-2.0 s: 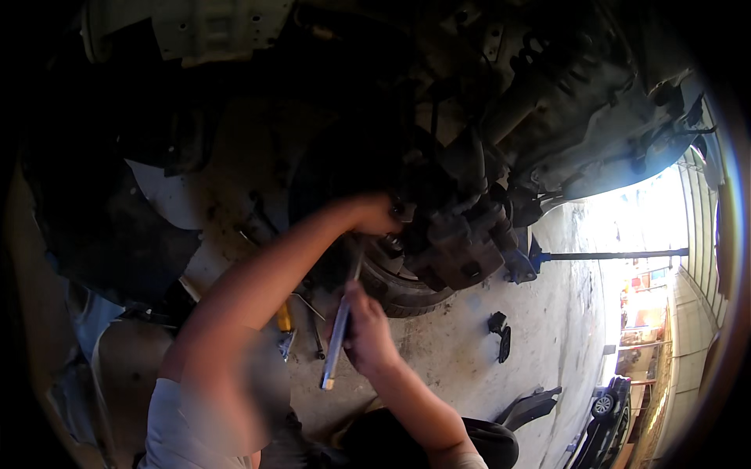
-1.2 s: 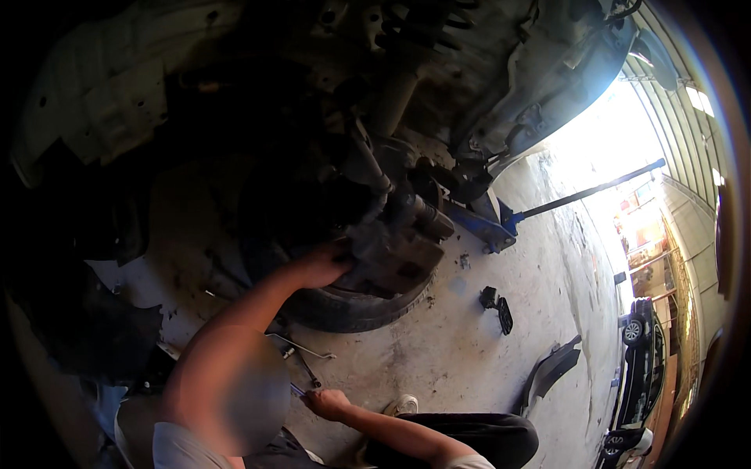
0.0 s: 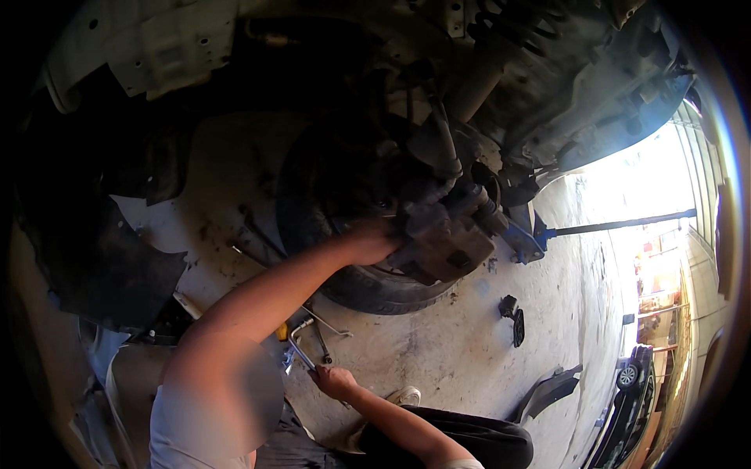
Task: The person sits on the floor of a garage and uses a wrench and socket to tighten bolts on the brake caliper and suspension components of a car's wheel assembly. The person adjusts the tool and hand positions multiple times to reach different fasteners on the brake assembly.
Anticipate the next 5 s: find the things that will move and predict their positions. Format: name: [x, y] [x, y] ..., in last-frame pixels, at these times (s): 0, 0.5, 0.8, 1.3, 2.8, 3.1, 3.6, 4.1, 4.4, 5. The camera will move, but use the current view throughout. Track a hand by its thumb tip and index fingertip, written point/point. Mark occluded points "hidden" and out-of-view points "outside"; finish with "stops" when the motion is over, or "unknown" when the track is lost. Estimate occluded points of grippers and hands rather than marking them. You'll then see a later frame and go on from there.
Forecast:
L-shaped chrome socket wrench handle: [305, 358] [309, 363] [307, 364] [335, 365] hidden hidden hidden hidden hidden [303, 273]
left hand: [400, 242]/[407, 235] [407, 239]/[410, 233] [399, 246]/[397, 244] [405, 242]/[407, 242] [382, 235]/[387, 223] [381, 239]/[385, 226] [389, 233]/[389, 216] [391, 253]/[390, 247] [389, 234]/[386, 232] [285, 246]/[291, 243]
right hand: [309, 373]/[320, 373] [309, 374]/[319, 374] [309, 373]/[319, 374] [344, 374]/[353, 374] [373, 317]/[362, 284] [373, 316]/[362, 283] [374, 316]/[363, 283] [381, 322]/[371, 296] [382, 322]/[376, 300] [372, 319]/[367, 288]

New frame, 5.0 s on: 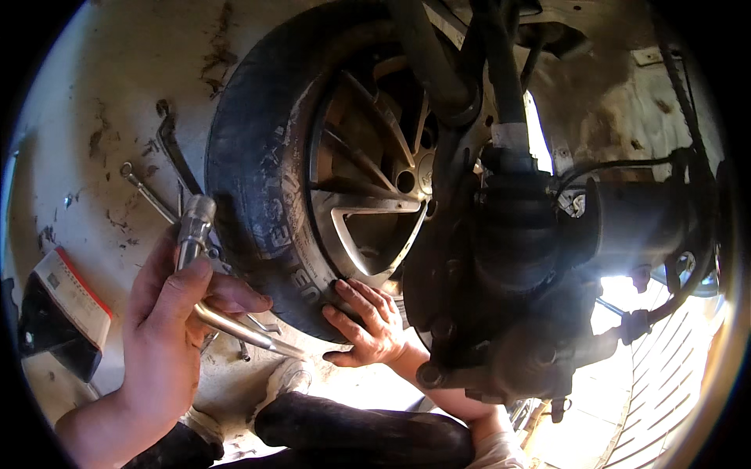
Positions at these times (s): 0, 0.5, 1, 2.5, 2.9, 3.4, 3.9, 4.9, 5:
L-shaped chrome socket wrench handle: [232, 327] [279, 413] [288, 428] outside [405, 463] [291, 389] [261, 405] [263, 229] [273, 221]
chrome socket: [197, 220] [233, 376] hidden hidden hidden hidden hidden [435, 347] [440, 343]
left hand: [198, 259]/[214, 230] [267, 408]/[262, 369] [281, 420]/[235, 419] [362, 455]/[346, 428] [360, 443]/[342, 423] [153, 409]/[183, 344] [242, 406]/[189, 389] [123, 12]/[131, 80] outside/[143, 61]
right hand: [323, 355]/[328, 310] [276, 433]/[268, 397] [315, 450]/[308, 445] outside outside [278, 395]/[288, 389] [273, 417]/[280, 401] [303, 329]/[327, 281] [302, 328]/[326, 280]

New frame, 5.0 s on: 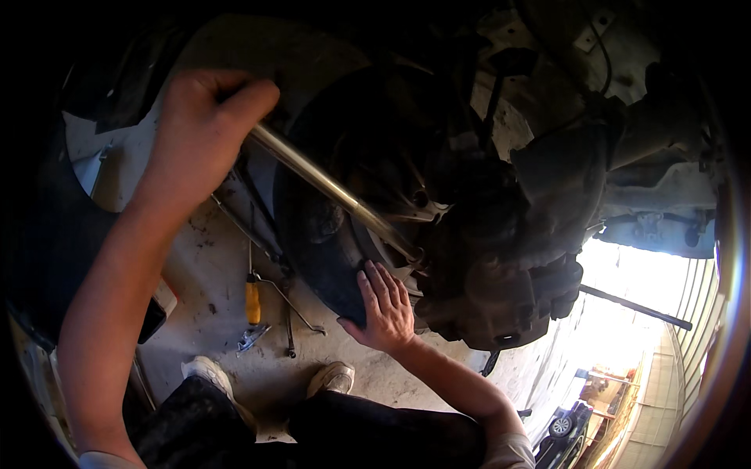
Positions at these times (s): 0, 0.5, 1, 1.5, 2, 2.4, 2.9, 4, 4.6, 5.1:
L-shaped chrome socket wrench handle: [323, 182] [331, 183] [352, 174] [335, 170] [301, 152] [275, 125] [264, 116] [272, 145] [293, 128] [300, 143]
chrome socket: [413, 254] [424, 270] [423, 270] [394, 242] [346, 207] [310, 180] [294, 170] [308, 188] [340, 199] [356, 214]
left hand: [269, 90]/[267, 116] [274, 80]/[274, 106] [292, 35]/[292, 84] [282, 54]/[264, 64] [221, 111]/[264, 56] [214, 95]/[235, 54] [247, 24]/[240, 44] [245, 40]/[218, 81] [226, 90]/[221, 75] [224, 78]/[232, 59]
right hand: [343, 318]/[362, 273] [343, 320]/[360, 275] [294, 343]/[308, 278] [333, 181]/[327, 155] [310, 151]/[296, 131] [298, 149]/[283, 128] [300, 149]/[278, 133] [313, 169]/[288, 146] [329, 169]/[310, 142] [336, 170]/[316, 147]

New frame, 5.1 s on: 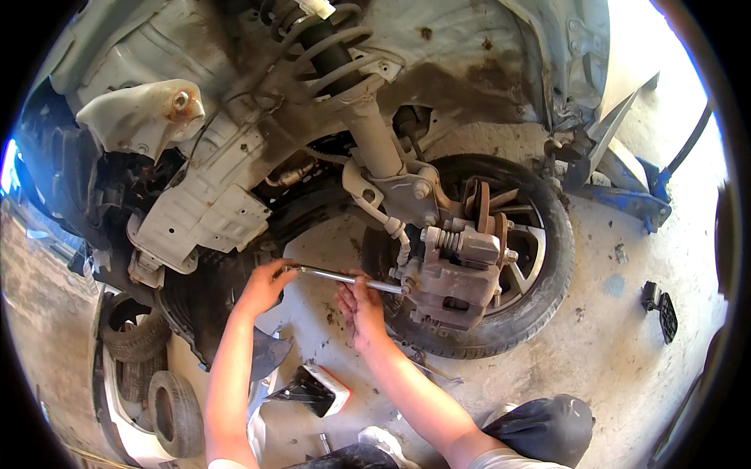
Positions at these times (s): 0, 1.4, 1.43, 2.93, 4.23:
chrome socket: [395, 290] [373, 289] [372, 287] [372, 292] [385, 291]
left hand: [294, 273]/[294, 265] [299, 270]/[291, 299] [298, 273]/[292, 293] [293, 263]/[306, 285] [305, 249]/[309, 255]

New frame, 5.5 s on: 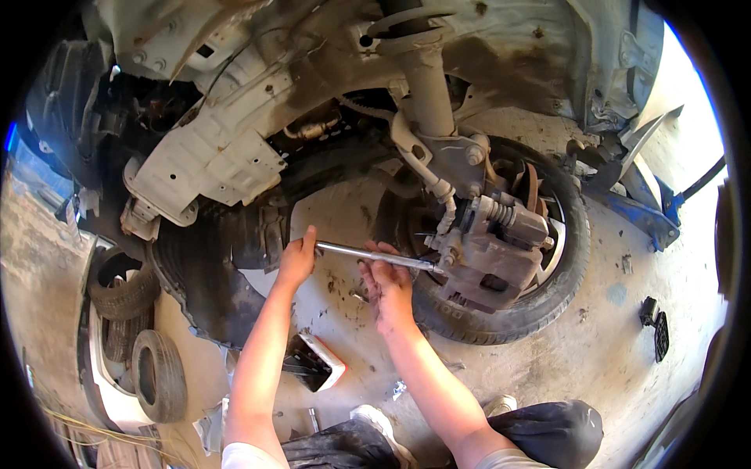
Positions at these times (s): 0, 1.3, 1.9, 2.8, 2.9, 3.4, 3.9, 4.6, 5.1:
chrome socket: [428, 267] [449, 269] [446, 269] [448, 270] [448, 269] [450, 273] [445, 263] hidden hidden
left hand: [313, 229]/[316, 250] [311, 242]/[316, 242] [316, 237]/[310, 224] [323, 235]/[318, 237] [319, 232]/[315, 237] [406, 257]/[401, 242] [446, 275]/[449, 262] [458, 274]/[457, 271] [462, 266]/[461, 263]
right hand: [378, 260]/[381, 246] [386, 254]/[382, 248] [387, 255]/[384, 251] [386, 260]/[386, 246] [386, 258]/[389, 240] [390, 266]/[387, 255] [381, 260]/[375, 260] [372, 316]/[377, 315] [371, 328]/[374, 325]

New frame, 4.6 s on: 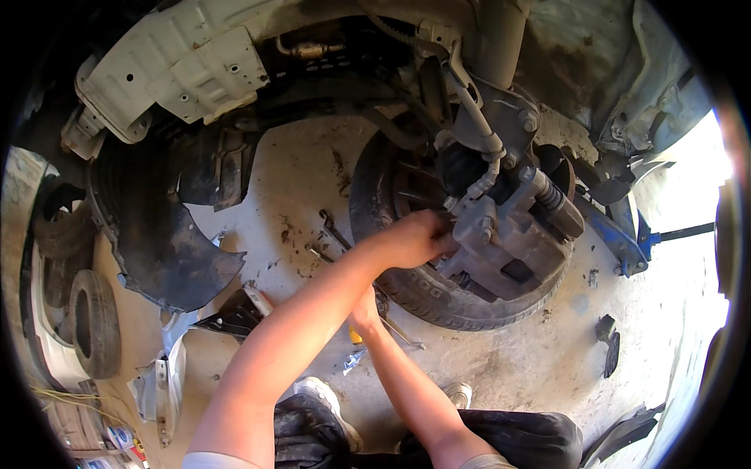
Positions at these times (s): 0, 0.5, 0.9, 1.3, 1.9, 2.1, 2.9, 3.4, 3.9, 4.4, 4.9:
L-shaped chrome socket wrench handle: hidden hidden hidden [345, 302] [354, 330] [358, 336] [352, 320] [343, 339] [407, 331] [427, 326] [436, 329]
chrome socket: hidden hidden hidden hidden [356, 277] [355, 278] [336, 257] [295, 206] [291, 223] [320, 253] [328, 264]
brake caliper bolt: hidden hidden hidden [405, 249] [315, 290] [311, 295] hidden hidden [293, 297] hidden hidden
left hand: [449, 249]/[447, 245] [453, 240]/[448, 237] [459, 237]/[454, 229] [399, 238]/[404, 241] [315, 291]/[308, 281] [312, 296]/[309, 286] [345, 254]/[345, 261] [319, 205]/[315, 219] [305, 229]/[305, 221] [332, 247]/[336, 257] [335, 259]/[341, 267]
right hand: [332, 280]/[337, 279] [329, 294]/[331, 289] [329, 294]/[334, 295] [333, 289]/[335, 314] [341, 307]/[348, 329] [344, 308]/[352, 332] [344, 276]/[338, 300] [330, 281]/[333, 320] [468, 321]/[448, 350] [534, 309]/[491, 341] [553, 297]/[506, 331]

